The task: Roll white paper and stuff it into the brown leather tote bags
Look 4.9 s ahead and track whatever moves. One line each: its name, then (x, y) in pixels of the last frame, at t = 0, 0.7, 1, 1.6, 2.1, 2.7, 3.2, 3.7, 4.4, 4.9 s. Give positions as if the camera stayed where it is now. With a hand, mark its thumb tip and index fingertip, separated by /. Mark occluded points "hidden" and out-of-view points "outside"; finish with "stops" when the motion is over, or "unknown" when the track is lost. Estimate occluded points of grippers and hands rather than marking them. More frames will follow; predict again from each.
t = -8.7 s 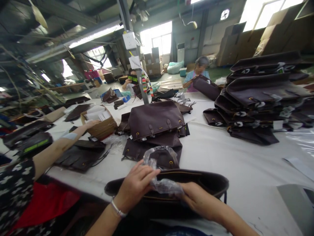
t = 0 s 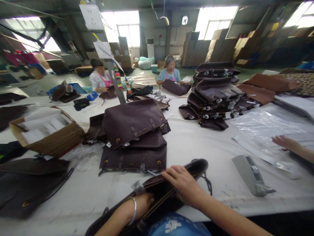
dark brown leather tote bag: (157, 197) (151, 195) (154, 193) (157, 192) (162, 186) (186, 156) (186, 147) stops
left hand: (155, 199)/(157, 197) (144, 211)/(144, 198) (142, 206)/(150, 199) (146, 192)/(153, 186) unknown
right hand: (176, 190)/(161, 174) (171, 187)/(159, 171) (172, 188)/(160, 171) (169, 184)/(160, 168) (168, 188)/(165, 177) (212, 160)/(216, 153) (205, 145)/(204, 146) (197, 148)/(198, 151) (207, 182)/(204, 186) (210, 184)/(209, 187)

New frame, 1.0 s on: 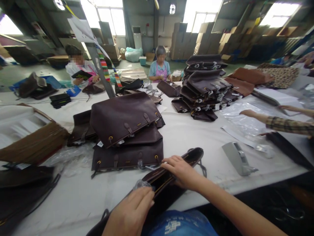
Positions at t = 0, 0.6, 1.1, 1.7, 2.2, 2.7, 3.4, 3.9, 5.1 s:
dark brown leather tote bag: (157, 190) (160, 188) (163, 181) (186, 148) (183, 140) (183, 142) (185, 141) stops
left hand: (147, 206)/(154, 197) (149, 190)/(156, 182) unknown
right hand: (174, 181)/(161, 167) (171, 177)/(160, 164) (170, 182)/(166, 171) (211, 150)/(213, 143) (201, 136)/(200, 137) (192, 140)/(193, 142) (203, 170)/(200, 174) (205, 171)/(204, 175) (201, 163)/(198, 167)

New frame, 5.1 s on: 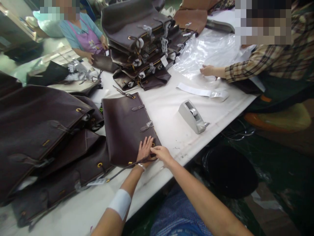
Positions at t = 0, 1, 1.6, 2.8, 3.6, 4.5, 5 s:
dark brown leather tote bag: (129, 128) (128, 129) (127, 131) (127, 130) (125, 131) stops
left hand: (155, 153)/(153, 138) (154, 166)/(151, 158) (158, 159)/(163, 161) (157, 167)/(160, 170) (159, 194)/(165, 197) (159, 176)/(160, 172) (160, 172)/(164, 178)
right hand: (150, 147)/(150, 151) (155, 147)/(154, 152) (147, 138)/(153, 137) (146, 137)/(152, 136) (149, 134)/(154, 133) (150, 144)/(155, 145) (149, 141)/(153, 143)

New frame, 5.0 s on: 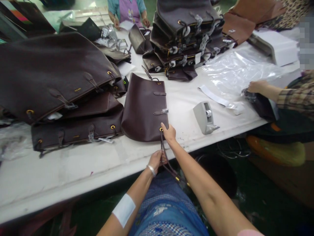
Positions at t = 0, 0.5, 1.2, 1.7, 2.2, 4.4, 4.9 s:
white paper sheet: hidden hidden hidden hidden hidden (155, 41) (184, 145)
left hand: (165, 150)/(165, 156) (159, 157)/(166, 157) (175, 175)/(176, 176) (169, 178)/(171, 181) (166, 182)/(167, 182) unknown
right hand: (162, 123)/(163, 127) (166, 133)/(167, 129) (167, 156)/(162, 162) (161, 151)/(159, 156) (161, 158)/(158, 162) (174, 49)/(176, 45) (193, 139)/(190, 134)

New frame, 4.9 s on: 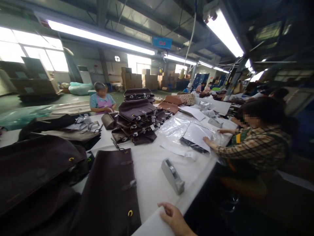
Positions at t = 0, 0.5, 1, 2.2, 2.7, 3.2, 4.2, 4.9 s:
white paper sheet: (155, 228) outside outside outside outside outside outside outside
right hand: (160, 214)/(158, 206) outside outside outside outside outside outside outside

